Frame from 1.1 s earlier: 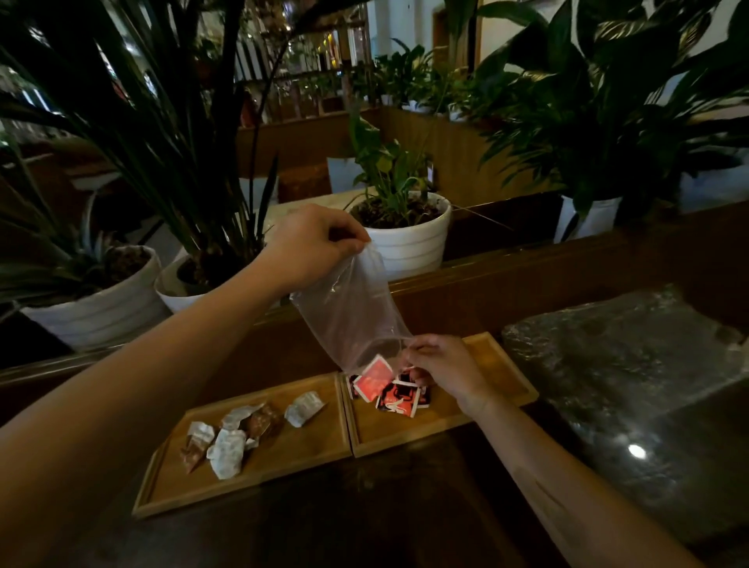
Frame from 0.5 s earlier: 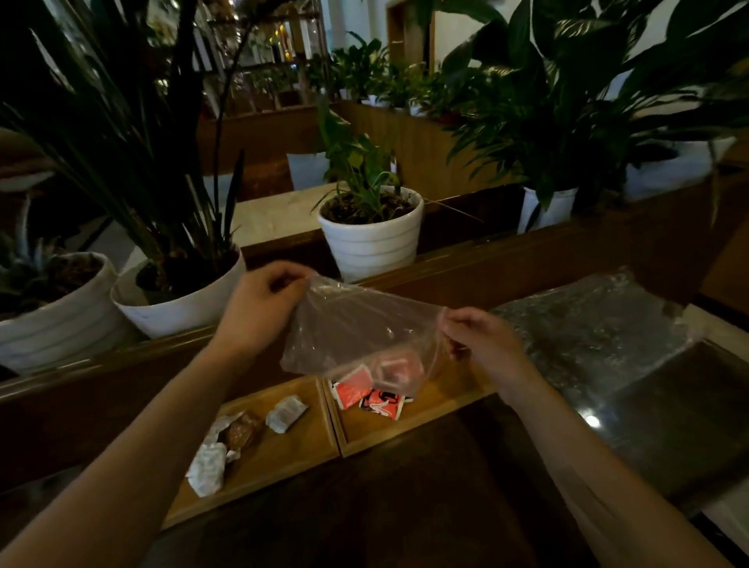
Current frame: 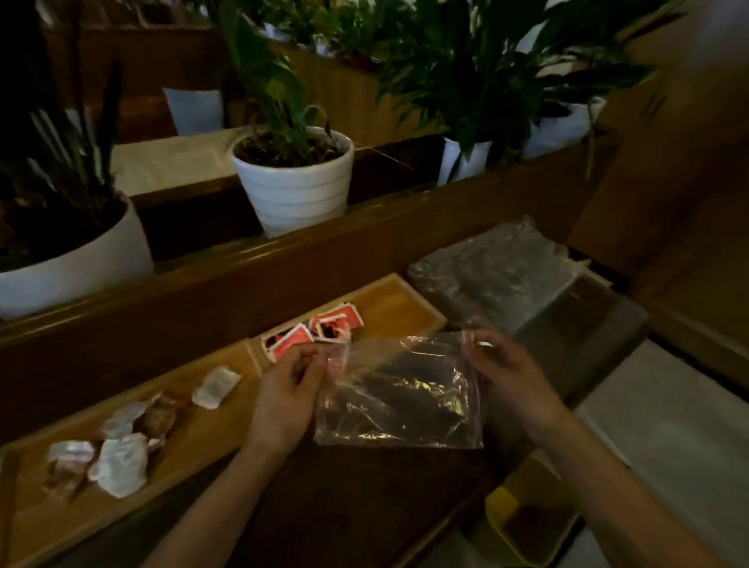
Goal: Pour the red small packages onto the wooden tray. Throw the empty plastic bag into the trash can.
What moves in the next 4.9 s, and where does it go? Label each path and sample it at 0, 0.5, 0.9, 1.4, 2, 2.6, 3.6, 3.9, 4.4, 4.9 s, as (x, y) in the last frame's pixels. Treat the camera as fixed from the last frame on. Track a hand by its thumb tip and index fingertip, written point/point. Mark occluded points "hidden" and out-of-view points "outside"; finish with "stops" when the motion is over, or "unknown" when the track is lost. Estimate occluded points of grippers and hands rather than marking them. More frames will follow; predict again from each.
small clear zip bag: (398, 392) (515, 428) (601, 433) (665, 415) (725, 431) outside (631, 558) (587, 562) (556, 550) (545, 525)
large crinkled clear plastic bag: (494, 275) (494, 275) (494, 275) (494, 275) (509, 270) outside (578, 501) (550, 520) (531, 519) (530, 507)
left hand: (323, 351)/(334, 349) (457, 393)/(448, 363) (562, 376)/(563, 352) (589, 333)/(585, 306) (530, 316)/(524, 307) outside (555, 513)/(565, 512) (533, 519)/(535, 528) (523, 508)/(523, 516) (529, 481)/(529, 483)
right hand: (462, 346)/(456, 340) (583, 401)/(577, 396) (650, 439)/(638, 419) (684, 398)/(676, 397) (747, 424)/(742, 418) outside outside/(648, 560) (599, 565)/(605, 559) (565, 544)/(571, 542) (548, 522)/(555, 516)

